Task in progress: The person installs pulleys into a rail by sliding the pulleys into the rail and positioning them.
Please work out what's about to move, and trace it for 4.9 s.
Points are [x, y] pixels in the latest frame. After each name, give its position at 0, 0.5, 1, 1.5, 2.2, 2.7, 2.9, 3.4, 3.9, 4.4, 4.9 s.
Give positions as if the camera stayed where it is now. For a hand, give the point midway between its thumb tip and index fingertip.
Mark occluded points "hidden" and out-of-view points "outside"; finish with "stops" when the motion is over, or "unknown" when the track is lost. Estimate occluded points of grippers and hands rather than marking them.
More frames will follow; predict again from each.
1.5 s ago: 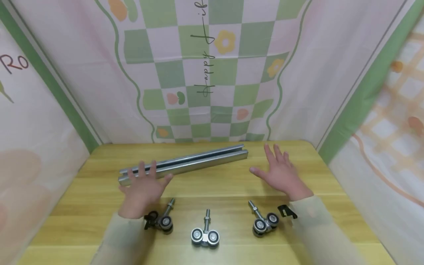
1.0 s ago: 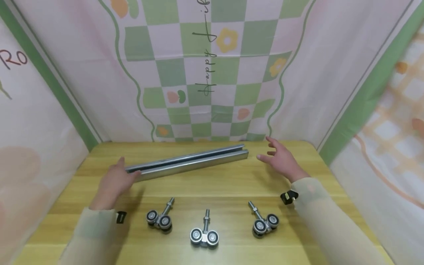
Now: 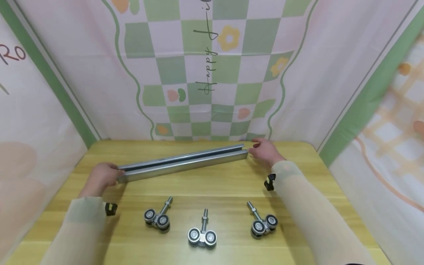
long silver metal rail: [185, 163] [185, 163] [185, 162] [186, 162] [195, 157] [199, 158] [200, 159] [203, 165] [204, 169] stops
left hand: [128, 172] [129, 171] [131, 173] [133, 172] [145, 158] [150, 158] [151, 159] [151, 163] [152, 168] stops
right hand: [259, 145] [250, 146] [250, 148] [251, 151] [259, 154] [264, 154] [266, 158] [272, 165] [274, 170] [276, 175] [276, 175]

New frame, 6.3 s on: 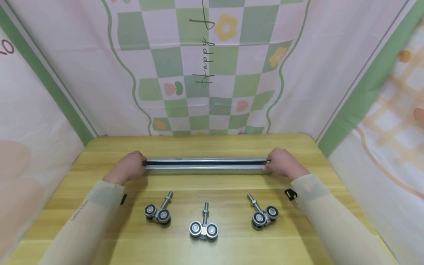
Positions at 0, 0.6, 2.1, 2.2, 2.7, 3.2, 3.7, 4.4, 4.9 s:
right hand: [276, 169] [276, 169] [275, 171] [274, 172] [266, 181] [263, 187] [258, 190] [257, 195] [257, 199]

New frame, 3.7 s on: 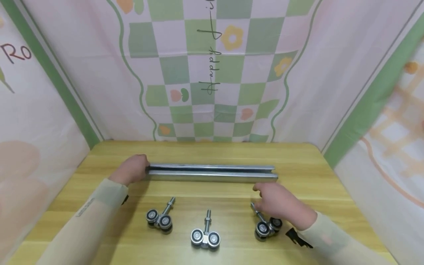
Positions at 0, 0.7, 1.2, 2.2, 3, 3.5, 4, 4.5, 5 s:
metal roller pulley with threaded bolt: [266, 225] [266, 225] [265, 225] [266, 226] [267, 227] [268, 224] [268, 216] [262, 206] [261, 205]
right hand: [262, 198] [260, 203] [260, 207] [262, 210] [264, 211] [266, 205] [269, 194] [271, 188] [275, 192]

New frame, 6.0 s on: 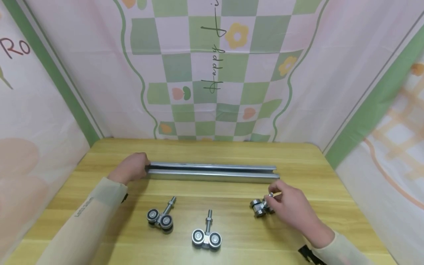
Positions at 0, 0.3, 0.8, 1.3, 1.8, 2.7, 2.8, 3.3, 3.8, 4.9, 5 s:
metal roller pulley with threaded bolt: [262, 206] [263, 206] [268, 204] [274, 199] [275, 197] [285, 193] [287, 192] [297, 185] [302, 181] [300, 177] [298, 177]
right hand: [275, 194] [275, 196] [279, 194] [285, 188] [289, 186] [299, 183] [302, 181] [313, 174] [318, 169] [315, 166] [314, 165]

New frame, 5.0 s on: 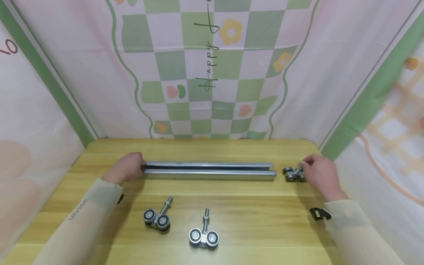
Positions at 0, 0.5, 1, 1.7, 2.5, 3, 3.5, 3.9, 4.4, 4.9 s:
metal roller pulley with threaded bolt: [295, 174] [286, 173] [281, 172] [282, 173] [277, 171] [276, 170] [275, 170] [273, 169] [271, 169] [269, 169]
right hand: [310, 162] [300, 162] [294, 161] [294, 161] [289, 160] [288, 158] [286, 159] [285, 159] stops

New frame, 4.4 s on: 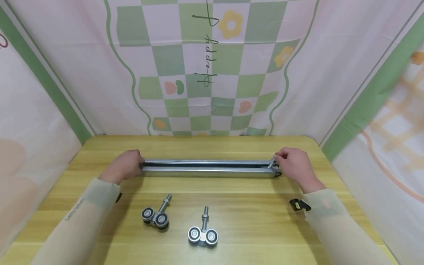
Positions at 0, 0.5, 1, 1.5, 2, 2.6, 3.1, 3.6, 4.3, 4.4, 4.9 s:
metal roller pulley with threaded bolt: [272, 167] [270, 166] [262, 166] [259, 165] [251, 165] [248, 164] [246, 164] [244, 165] [242, 165] [240, 165] [230, 165]
right hand: [284, 156] [282, 157] [274, 156] [271, 156] [262, 157] [259, 157] [256, 157] [255, 157] [253, 157] [250, 157] [238, 158]

